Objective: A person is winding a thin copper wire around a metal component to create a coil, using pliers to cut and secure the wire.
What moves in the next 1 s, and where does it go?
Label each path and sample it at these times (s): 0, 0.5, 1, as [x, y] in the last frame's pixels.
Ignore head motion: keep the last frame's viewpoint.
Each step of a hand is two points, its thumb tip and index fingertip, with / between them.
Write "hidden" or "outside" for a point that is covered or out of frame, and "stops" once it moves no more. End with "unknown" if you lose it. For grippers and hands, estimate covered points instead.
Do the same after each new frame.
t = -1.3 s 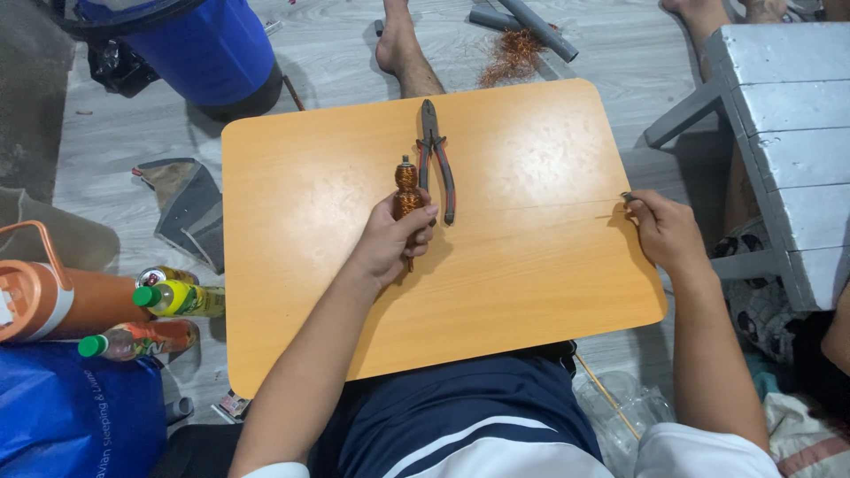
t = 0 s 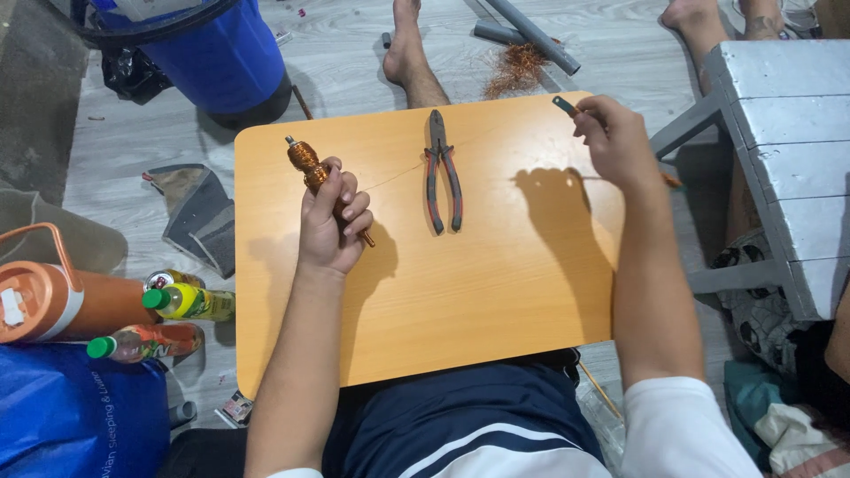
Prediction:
copper-wound motor armature: [327, 190] [278, 187] [231, 194]
thin teal stick wrapped in copper wire: [615, 142] [602, 170] [601, 163]
left hand: [337, 169]/[336, 164] [286, 161]/[276, 163] [225, 167]/[225, 179]
right hand: [580, 119]/[573, 114] [547, 177]/[541, 175] [575, 134]/[571, 160]

